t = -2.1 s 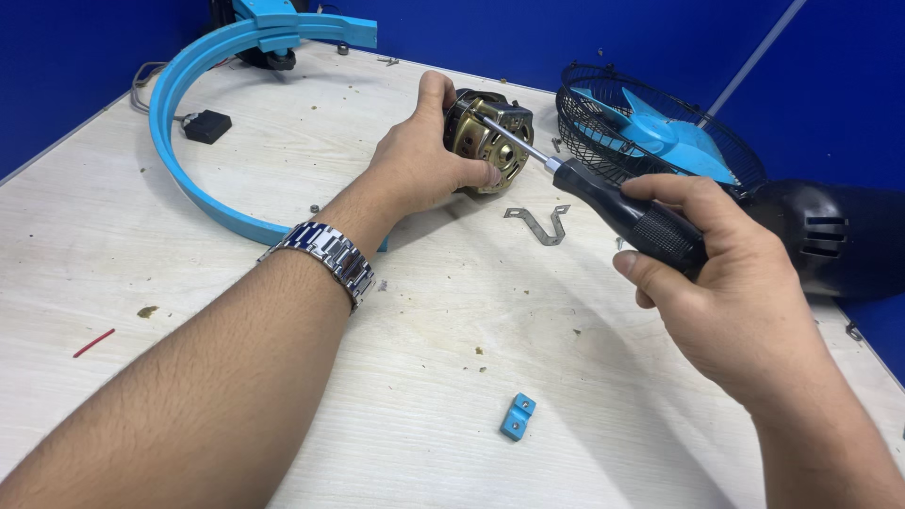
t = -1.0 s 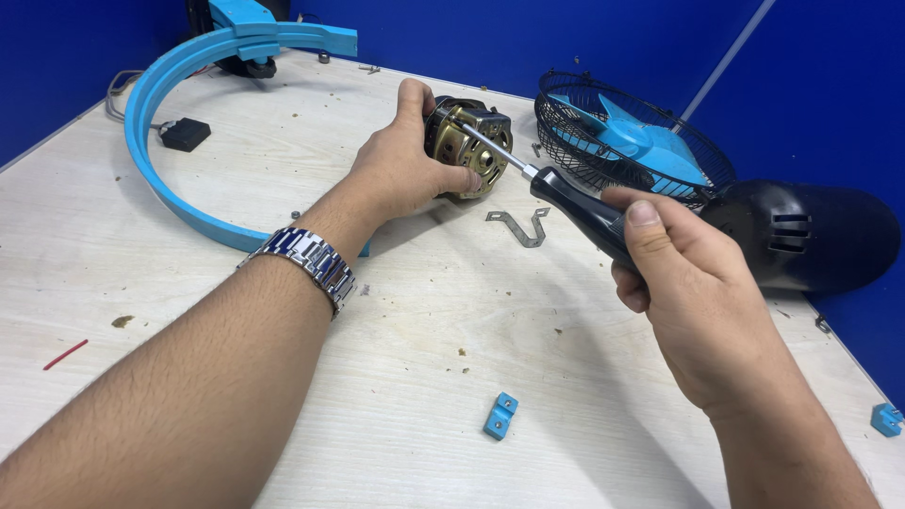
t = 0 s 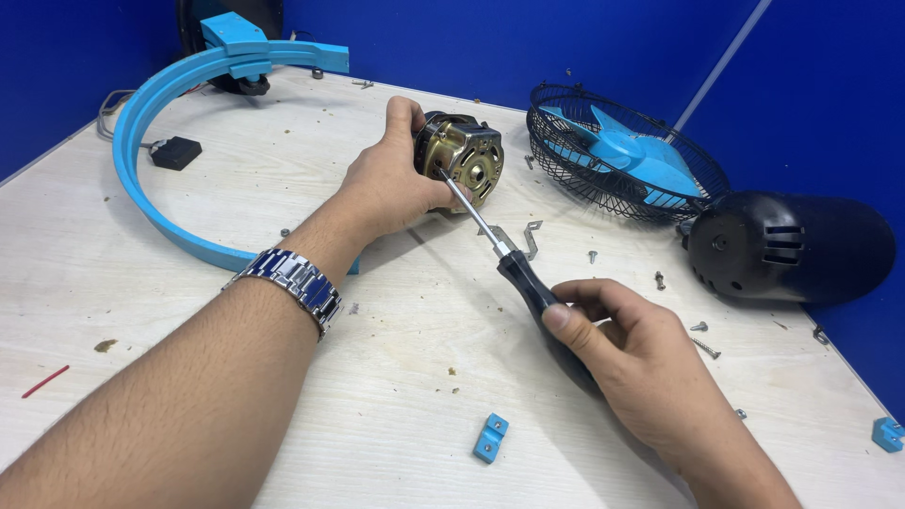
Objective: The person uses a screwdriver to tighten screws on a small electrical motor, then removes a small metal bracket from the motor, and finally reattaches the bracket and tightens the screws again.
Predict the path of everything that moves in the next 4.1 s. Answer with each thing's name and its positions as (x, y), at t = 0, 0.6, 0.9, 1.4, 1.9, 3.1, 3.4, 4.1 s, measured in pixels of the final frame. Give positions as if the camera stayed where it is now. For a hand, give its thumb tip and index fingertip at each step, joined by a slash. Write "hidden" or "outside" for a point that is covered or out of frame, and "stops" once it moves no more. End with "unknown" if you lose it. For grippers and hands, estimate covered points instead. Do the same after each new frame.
black-handled screwdriver: (526, 280) (544, 220) (542, 221) (549, 209) (555, 207) (560, 201) (554, 212) (552, 212)
right hand: (554, 323)/(560, 318) (569, 267)/(577, 232) (561, 267)/(577, 235) (573, 265)/(575, 217) (585, 255)/(584, 217) (613, 220)/(647, 164) (594, 260)/(597, 209) (579, 272)/(583, 226)

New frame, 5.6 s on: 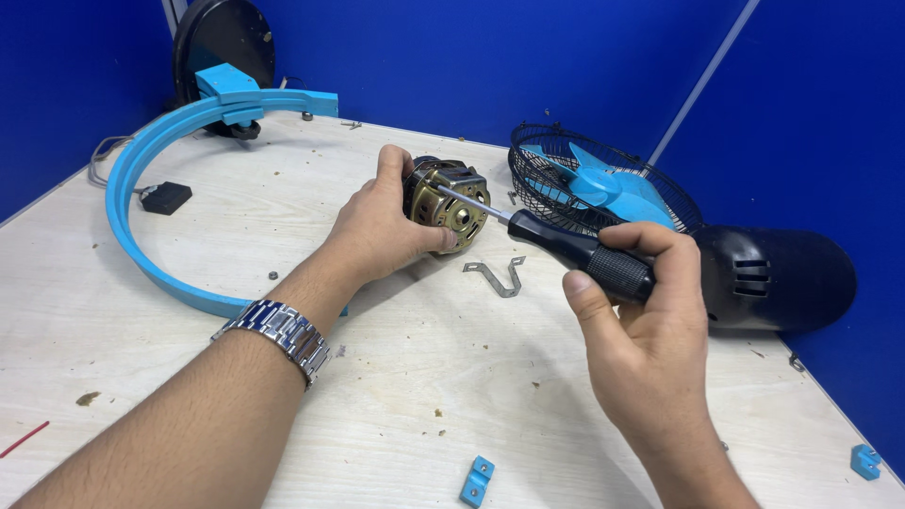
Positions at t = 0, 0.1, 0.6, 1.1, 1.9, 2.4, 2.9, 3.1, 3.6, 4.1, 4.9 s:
black-handled screwdriver: (542, 235) (542, 233) (564, 219) (588, 202) (582, 192) (573, 174) (561, 195) (554, 193) (543, 228) (534, 245) (540, 216)
brass-colored electric motor: (445, 202) (443, 204) (451, 187) (452, 186) (455, 183) (454, 183) (444, 188) stops
left hand: (450, 243)/(414, 168) (451, 244)/(412, 169) (462, 228)/(415, 151) (468, 227)/(414, 149) (465, 225)/(421, 155) (471, 221)/(418, 156) (462, 226)/(412, 163) (461, 223)/(413, 161) (459, 226)/(409, 159) stops
right hand: (576, 269)/(607, 234) (605, 254)/(621, 225) (595, 247)/(606, 226) (635, 228)/(651, 199) (618, 230)/(658, 190) (627, 191)/(657, 152) (665, 192)/(644, 177) (648, 218)/(649, 176) (631, 234)/(598, 244) (617, 229)/(576, 264) (607, 224)/(630, 204)

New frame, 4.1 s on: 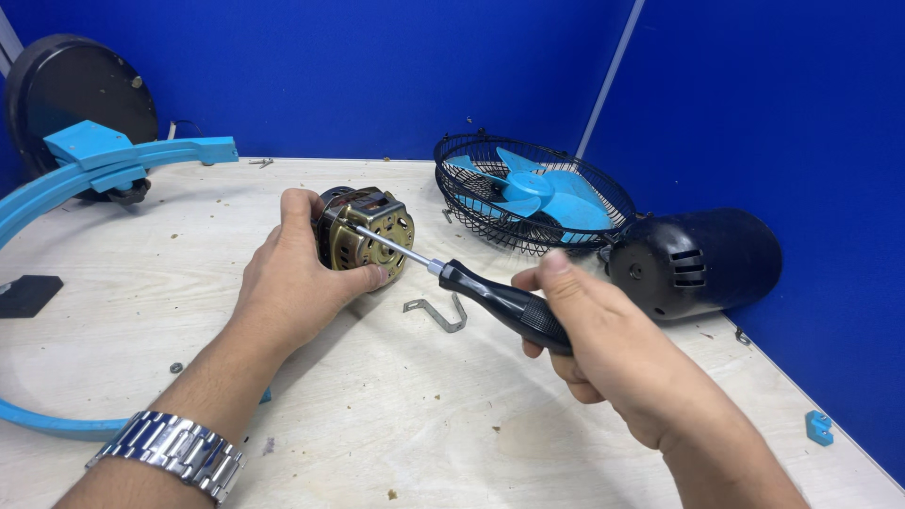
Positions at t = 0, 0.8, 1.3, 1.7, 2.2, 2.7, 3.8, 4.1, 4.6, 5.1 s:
black-handled screwdriver: (474, 287) (473, 256) (469, 264) (460, 251) (471, 266) (473, 261) (479, 260) (475, 268) (482, 264) (474, 258)
right hand: (555, 260)/(522, 298) (542, 259)/(565, 228) (524, 318)/(534, 261) (531, 303)/(539, 247) (536, 324)/(538, 286) (529, 296)/(535, 263) (563, 243)/(550, 243) (541, 276)/(536, 284) (555, 259)/(552, 256) (540, 278)/(556, 250)

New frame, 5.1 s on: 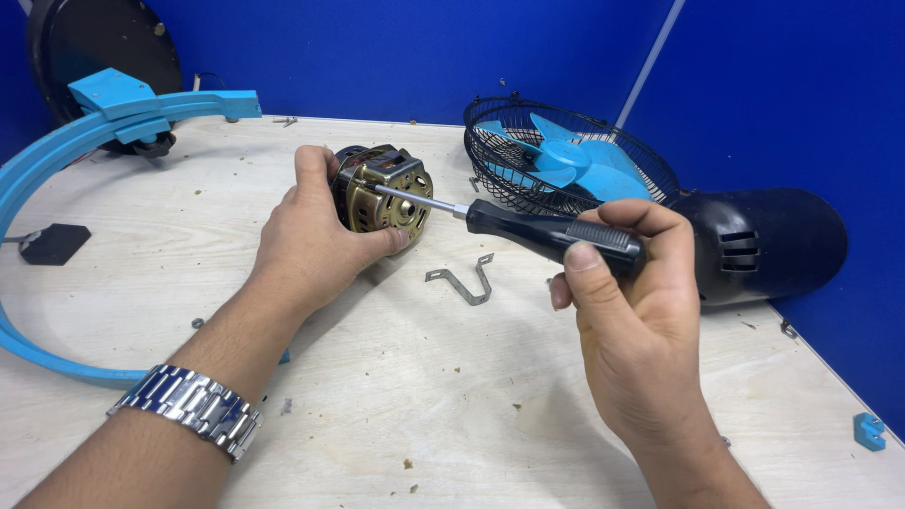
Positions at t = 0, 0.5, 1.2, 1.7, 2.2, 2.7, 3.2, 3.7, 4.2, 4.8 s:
black-handled screwdriver: (506, 223) (504, 222) (500, 244) (502, 246) (498, 224) (498, 243) (497, 252) (501, 252) (501, 247) (485, 220)
right hand: (581, 249)/(601, 218) (606, 235)/(570, 224) (563, 309)/(588, 272) (553, 286)/(561, 243) (608, 221)/(592, 202) (564, 272)/(556, 258) (539, 287)/(563, 246) (542, 310)/(551, 252) (540, 295)/(569, 262) (545, 268)/(579, 199)

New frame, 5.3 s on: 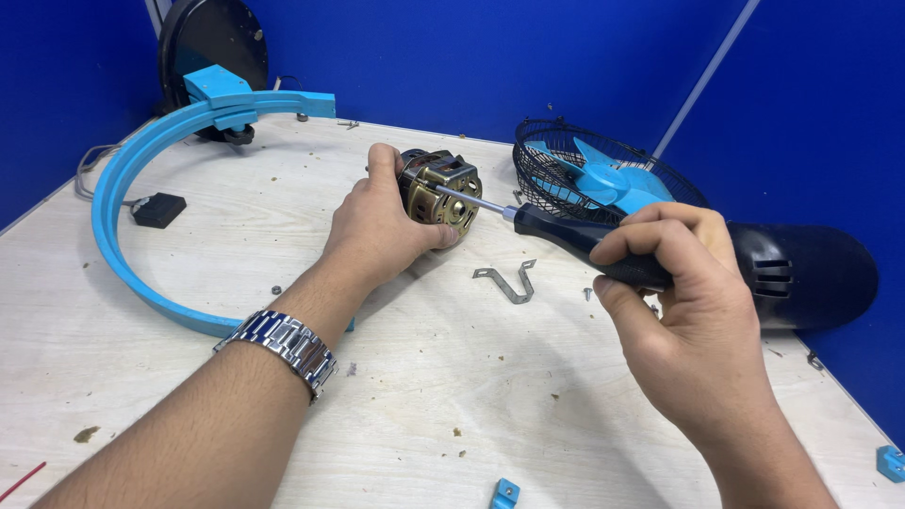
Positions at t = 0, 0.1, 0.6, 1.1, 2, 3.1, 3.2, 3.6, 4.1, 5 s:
black-handled screwdriver: (550, 228) (550, 226) (550, 237) (548, 237) (555, 232) hidden hidden hidden hidden (493, 261)
right hand: (597, 281)/(599, 262) (588, 267)/(593, 257) (597, 284)/(603, 231) (582, 285)/(613, 244) (602, 289)/(626, 266) (447, 180)/(454, 179) (451, 180)/(456, 182) (447, 188)/(453, 181) (449, 181)/(452, 179) (443, 204)/(457, 179)

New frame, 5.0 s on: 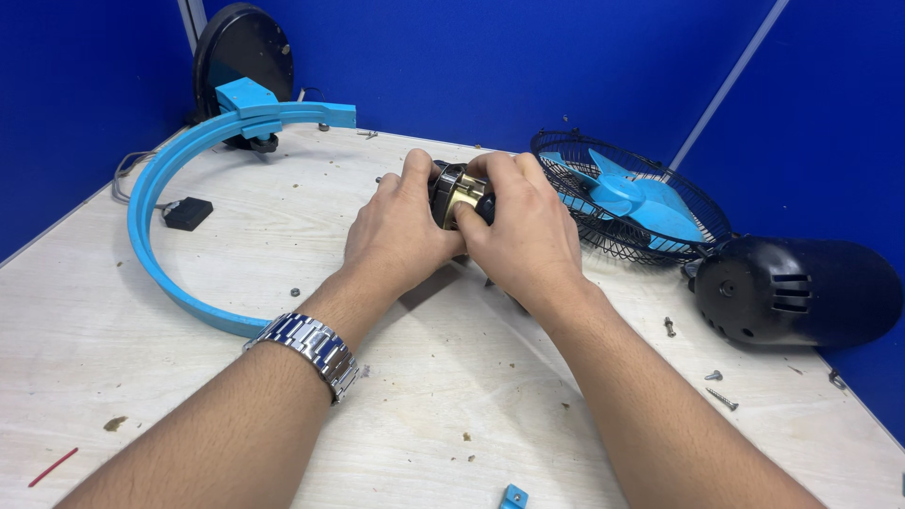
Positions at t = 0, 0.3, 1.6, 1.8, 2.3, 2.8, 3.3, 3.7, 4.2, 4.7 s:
black-handled screwdriver: (509, 269) hidden (602, 318) (609, 330) (591, 334) (582, 336) (592, 331) (598, 334) (597, 336) (590, 317)
brass-colored electric motor: (457, 197) (451, 199) (468, 202) (471, 208) (448, 199) stops
long thin metal bolt: hidden hidden (508, 238) (511, 244) (486, 239) (476, 223) (497, 218) (507, 223) (511, 220) (506, 235)
left hand: (472, 236)/(434, 176) (470, 243)/(434, 175) (481, 239)/(429, 182) (456, 198)/(429, 191) (435, 179)/(412, 191) (479, 202)/(484, 215) (484, 212)/(505, 212) (498, 214)/(500, 219) (501, 217)/(505, 216) (495, 225)/(494, 218)
right hand: (461, 212)/(475, 188) (460, 221)/(458, 211) (511, 244)/(521, 246) (516, 253)/(524, 254) (493, 247)/(497, 248) (484, 228)/(481, 225) (501, 228)/(497, 217) (511, 226)/(505, 223) (515, 217)/(519, 230) (544, 232)/(543, 226)

